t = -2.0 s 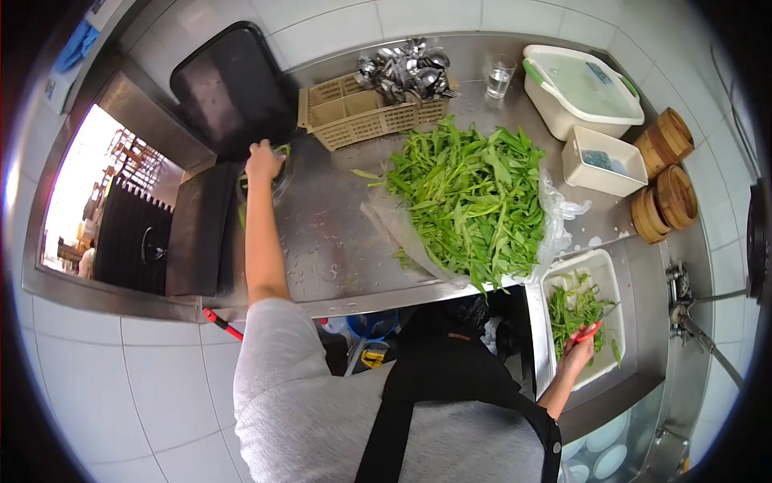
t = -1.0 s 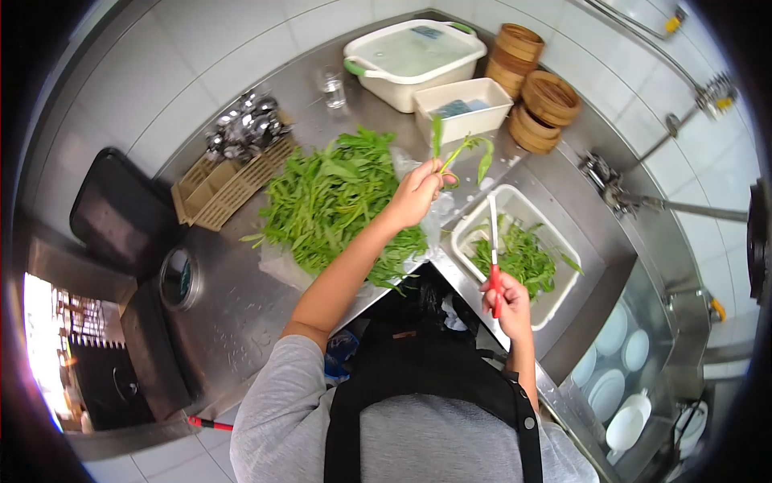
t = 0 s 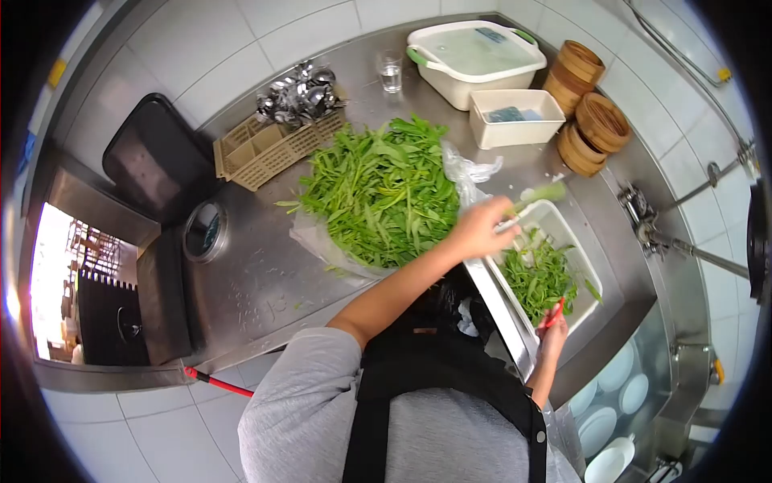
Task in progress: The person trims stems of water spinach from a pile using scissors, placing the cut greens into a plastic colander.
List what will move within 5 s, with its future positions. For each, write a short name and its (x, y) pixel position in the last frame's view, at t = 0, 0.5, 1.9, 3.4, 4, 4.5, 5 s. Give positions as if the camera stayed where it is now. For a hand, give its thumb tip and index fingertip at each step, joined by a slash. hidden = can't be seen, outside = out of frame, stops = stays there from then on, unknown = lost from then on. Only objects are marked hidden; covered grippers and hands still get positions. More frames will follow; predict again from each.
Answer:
red-handled scissors: (556, 310) (535, 265) (550, 305) (564, 293) (559, 300) (548, 281) (527, 267)
water spinach stem: hidden (343, 173) (489, 205) hidden hidden hidden hidden
water spinach stem: hidden hidden hidden (577, 240) (519, 204) (207, 230) (199, 230)
left hand: (508, 226)/(506, 215) (352, 183)/(344, 180) (484, 201)/(474, 185) (564, 251)/(567, 243) (515, 224)/(512, 218) (201, 218)/(210, 222) (312, 186)/(307, 190)
right hand: (559, 307)/(548, 310) (534, 274)/(520, 282) (552, 302)/(539, 308) (549, 305)/(544, 309) (562, 298)/(547, 302) (557, 281)/(539, 288) (530, 270)/(514, 278)

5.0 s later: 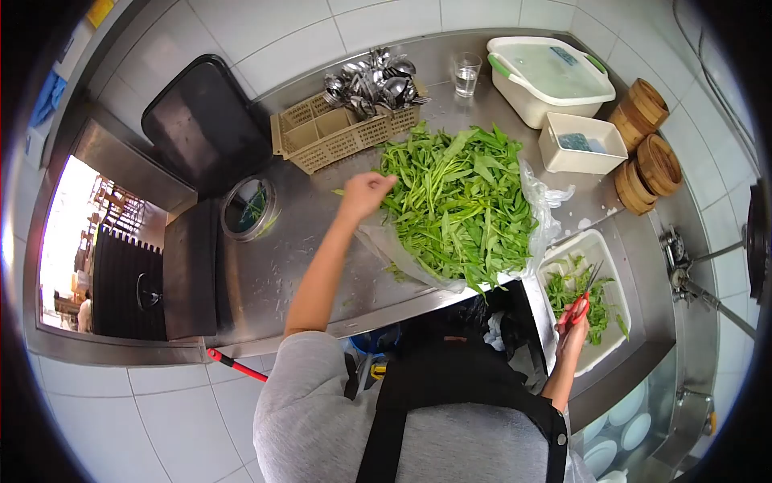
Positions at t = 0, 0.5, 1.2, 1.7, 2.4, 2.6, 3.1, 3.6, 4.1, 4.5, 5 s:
red-handled scissors: (584, 298) (590, 309) (565, 301) (596, 324) (595, 300) (590, 291) (585, 294) (581, 291) (567, 313) (593, 317) (592, 338)
water spinach stem: hidden (418, 199) (564, 204) (619, 289) hidden hidden hidden hidden hidden hidden hidden
water spinach stem: hidden hidden hidden hidden hidden hidden hidden (429, 194) (521, 198) (603, 276) (575, 279)
left hand: (389, 182)/(381, 185) (413, 201)/(402, 194) (546, 202)/(541, 196) (604, 291)/(608, 285) (438, 211)/(434, 208) (432, 206)/(430, 198) (418, 201)/(421, 192) (424, 203)/(420, 196) (491, 206)/(494, 198) (584, 267)/(597, 266) (568, 271)/(578, 271)
right hand: (587, 302)/(569, 307) (590, 315)/(573, 320) (559, 325)/(552, 324) (596, 323)/(585, 329) (596, 304)/(581, 311) (587, 298)/(573, 307) (580, 304)/(568, 311) (575, 303)/(564, 310) (561, 333)/(555, 331) (585, 333)/(575, 339) (598, 333)/(583, 339)

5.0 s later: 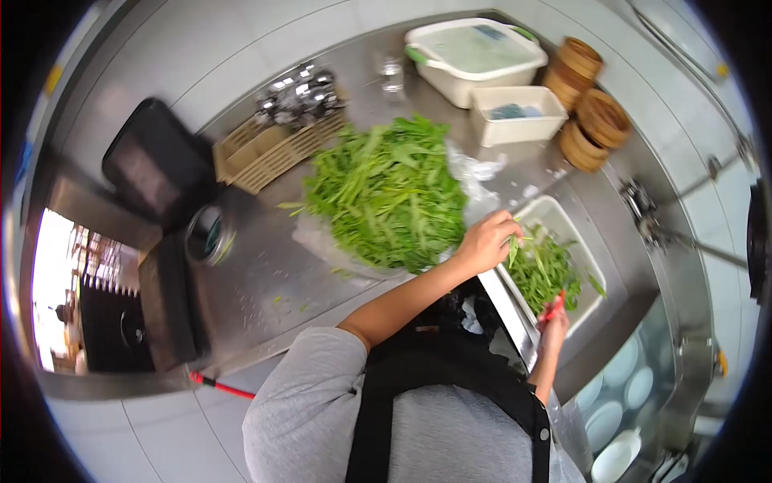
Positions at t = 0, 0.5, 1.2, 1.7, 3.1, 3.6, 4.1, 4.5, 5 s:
red-handled scissors: (556, 303) (538, 267) (534, 263) (537, 271) (515, 264) (564, 290) (561, 284) (550, 266) (484, 276)
water spinach stem: (514, 245) (181, 218) hidden hidden hidden hidden hidden hidden hidden
water spinach stem: hidden hidden hidden (358, 186) (526, 214) (565, 245) (529, 222) hidden hidden
water spinach stem: hidden hidden hidden hidden hidden hidden hidden (356, 186) (428, 166)
left hand: (504, 238)/(514, 236) (198, 228)/(191, 227) (339, 178)/(336, 177) (342, 198)/(343, 194) (492, 211)/(494, 208) (540, 235)/(545, 232) (513, 229)/(522, 228) (348, 196)/(345, 185) (409, 180)/(404, 173)
right hand: (560, 297)/(547, 305) (544, 262)/(530, 272) (533, 268)/(518, 279) (535, 280)/(521, 290) (511, 289)/(501, 291) (575, 309)/(543, 315) (565, 284)/(550, 291) (558, 272)/(537, 278) (485, 302)/(479, 298)

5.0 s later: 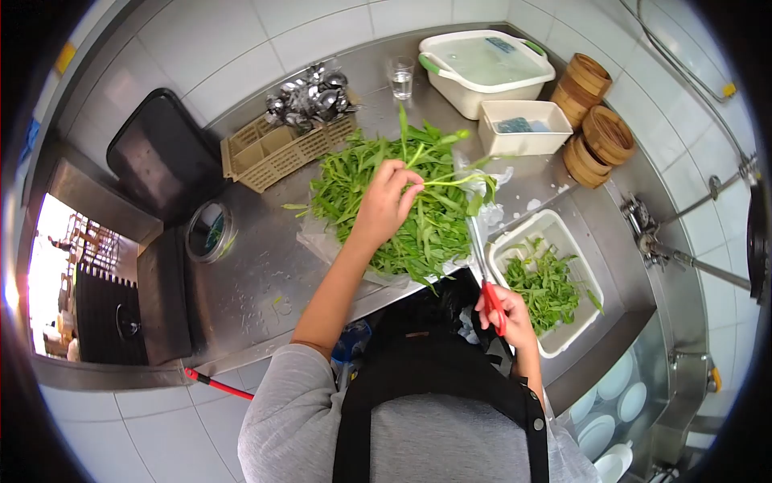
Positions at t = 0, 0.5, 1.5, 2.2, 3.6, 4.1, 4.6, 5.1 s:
red-handled scissors: (487, 286) (549, 287) (556, 292) (532, 273) (566, 291) (568, 292) (538, 269) (497, 267)
water spinach stem: (439, 176) (559, 241) (220, 207) hidden hidden hidden hidden hidden
water spinach stem: hidden hidden hidden (372, 203) (582, 266) hidden hidden hidden
bunch of water spinach stems: hidden hidden hidden hidden hidden hidden (359, 176) (398, 137)
left hand: (419, 189)/(415, 181) (539, 257)/(538, 249) (239, 217)/(234, 219) (366, 208)/(361, 207) (559, 270)/(560, 264) (399, 184)/(397, 183) (343, 187)/(342, 186) (372, 159)/(374, 164)
right hand: (488, 312)/(482, 307) (542, 302)/(527, 306) (560, 291)/(544, 296) (533, 278)/(517, 285) (559, 302)/(543, 305) (566, 298)/(551, 302) (535, 280)/(519, 285) (488, 288)/(484, 287)

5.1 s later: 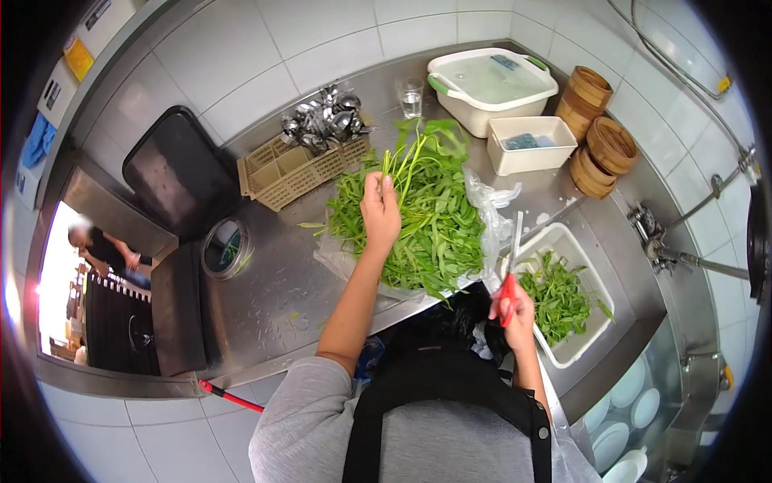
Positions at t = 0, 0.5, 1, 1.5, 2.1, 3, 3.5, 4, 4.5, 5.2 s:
red-handled scissors: (509, 278) (504, 276) (558, 277) (556, 295) (565, 303) (569, 302) (579, 311) (625, 284) (545, 297) (573, 309)
bunch of water spinach stems: (413, 157) (499, 153) (575, 207) (579, 213) (584, 252) (570, 258) (562, 259) (562, 245) (408, 209) (225, 230)
left hand: (388, 179)/(390, 183) (464, 172)/(464, 172) (543, 209)/(541, 203) (555, 214)/(551, 208) (568, 249)/(563, 243) (565, 257)/(561, 253) (559, 255)/(554, 251) (554, 242)/(550, 238) (401, 212)/(402, 217) (233, 228)/(225, 228)
right hand: (501, 298)/(496, 298) (495, 303)/(498, 301) (545, 296)/(541, 297) (544, 310)/(545, 314) (555, 316)/(549, 318) (566, 310)/(553, 321) (584, 317)/(562, 317) (627, 278)/(605, 273) (549, 286)/(542, 295) (578, 300)/(566, 320)

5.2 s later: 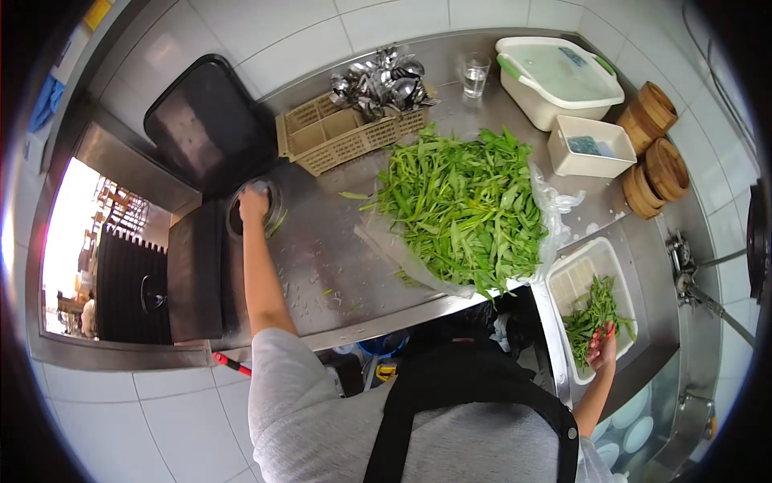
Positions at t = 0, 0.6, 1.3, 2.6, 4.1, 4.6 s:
red-handled scissors: (606, 328) (596, 296) (597, 313) (600, 324) (599, 294) (613, 319)
water spinach stem: hidden (445, 170) (616, 246) hidden hidden hidden
water spinach stem: hidden hidden hidden (428, 200) (616, 256) (626, 287)
left hand: (266, 192)/(256, 191) (457, 187)/(458, 181) (597, 246)/(597, 239) (429, 196)/(420, 194) (601, 265)/(598, 259) (621, 304)/(619, 299)
right hand: (613, 320)/(597, 337) (594, 302)/(581, 315) (591, 332)/(579, 338) (609, 323)/(589, 328) (592, 308)/(576, 311) (609, 326)/(594, 325)

